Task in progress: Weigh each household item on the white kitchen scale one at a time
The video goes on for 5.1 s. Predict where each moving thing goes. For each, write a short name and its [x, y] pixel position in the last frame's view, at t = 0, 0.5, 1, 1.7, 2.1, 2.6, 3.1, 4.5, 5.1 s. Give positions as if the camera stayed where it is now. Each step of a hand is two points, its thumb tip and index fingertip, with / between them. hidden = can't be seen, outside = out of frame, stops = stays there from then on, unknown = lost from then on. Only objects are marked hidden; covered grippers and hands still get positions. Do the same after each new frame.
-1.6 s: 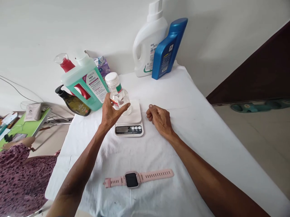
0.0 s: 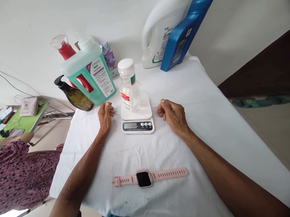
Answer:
small clear bottle with white cap: [130, 89] [127, 90] [143, 52] [159, 50] [158, 52] stops
dark olive pump bottle: [77, 98] [77, 98] [77, 98] [77, 98] [77, 98] [77, 99] [79, 114] [129, 89] [129, 89]
left hand: [107, 102]/[111, 106] [140, 98]/[127, 88] [158, 60]/[144, 58] [165, 61]/[152, 52] [125, 96]/[115, 87] [87, 101]/[77, 101] [90, 117]/[82, 116] [105, 98]/[112, 102] [109, 100]/[114, 106]
right hand: [161, 98]/[158, 111] [165, 96]/[159, 111] [168, 96]/[162, 111] [167, 97]/[161, 111] [161, 99]/[159, 113] [159, 101]/[157, 113] [160, 100]/[158, 112] stops

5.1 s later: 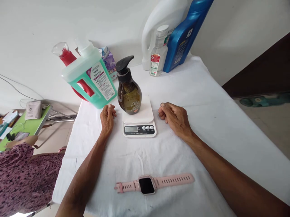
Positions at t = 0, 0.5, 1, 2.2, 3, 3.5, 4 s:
dark olive pump bottle: [129, 92] [129, 92] [129, 92] [134, 57] [140, 46] [147, 35] [147, 35]
left hand: [109, 104]/[115, 109] [109, 103]/[115, 109] [109, 103]/[115, 109] [140, 66]/[131, 63] unknown
right hand: [160, 102]/[160, 115] [161, 102]/[160, 115] [160, 102]/[160, 115] [165, 100]/[164, 114] [164, 100]/[166, 114] [164, 100]/[164, 114] [164, 100]/[163, 115]

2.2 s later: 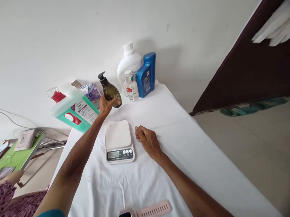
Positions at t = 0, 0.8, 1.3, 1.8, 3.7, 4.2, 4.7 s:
dark olive pump bottle: [111, 93] [111, 89] [110, 86] [110, 86] [110, 86] hidden hidden
large green detergent jug: [76, 111] [76, 111] [76, 111] [78, 112] [96, 115] [94, 114] [94, 114]

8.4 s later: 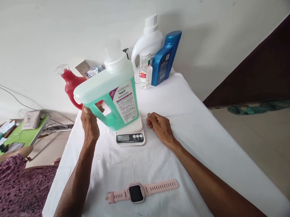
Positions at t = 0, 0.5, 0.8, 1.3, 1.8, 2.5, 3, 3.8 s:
large green detergent jug: [111, 96] [112, 79] [127, 70] [162, 64] stops
red detergent jug with clear cap: [73, 87] [73, 87] [73, 87] [73, 87] [73, 87] [73, 87] [82, 93] [69, 103]
left hand: [83, 107]/[96, 110] [98, 66]/[94, 86] [116, 53]/[110, 73] [158, 39]/[148, 62] unknown
right hand: [147, 112]/[149, 123] [150, 111]/[150, 123] [151, 111]/[151, 122] [151, 112]/[152, 123] [150, 112]/[151, 123] [147, 116]/[149, 126] [155, 115]/[156, 124] [153, 113]/[154, 124]

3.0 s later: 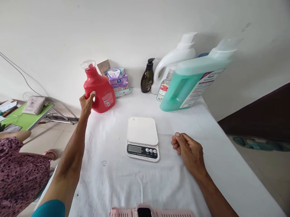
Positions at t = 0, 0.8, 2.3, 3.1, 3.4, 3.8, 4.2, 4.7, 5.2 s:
red detergent jug with clear cap: [99, 90] [93, 100] [140, 104] [138, 100] [138, 100] [138, 100] [138, 100] [138, 100] [146, 104]
left hand: [95, 91]/[91, 99] [83, 105]/[77, 119] [122, 107]/[123, 117] [113, 110]/[112, 122] [114, 112]/[113, 122] [116, 113]/[113, 123] [117, 112]/[114, 123] [110, 108]/[114, 118] [134, 104]/[121, 118]

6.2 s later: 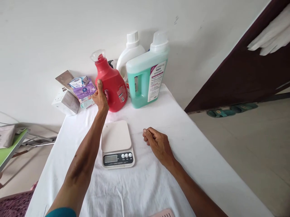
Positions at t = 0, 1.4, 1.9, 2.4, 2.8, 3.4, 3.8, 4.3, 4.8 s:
white and blue soap box: [79, 82] [80, 81] [86, 115] [113, 134] stops
left hand: [97, 81]/[102, 94] [89, 82]/[71, 81] [96, 118]/[77, 108] [119, 144]/[106, 126] [118, 150]/[103, 125] [83, 132]/[90, 132] [85, 132]/[91, 132] [88, 132]/[92, 132] [88, 132]/[92, 132]

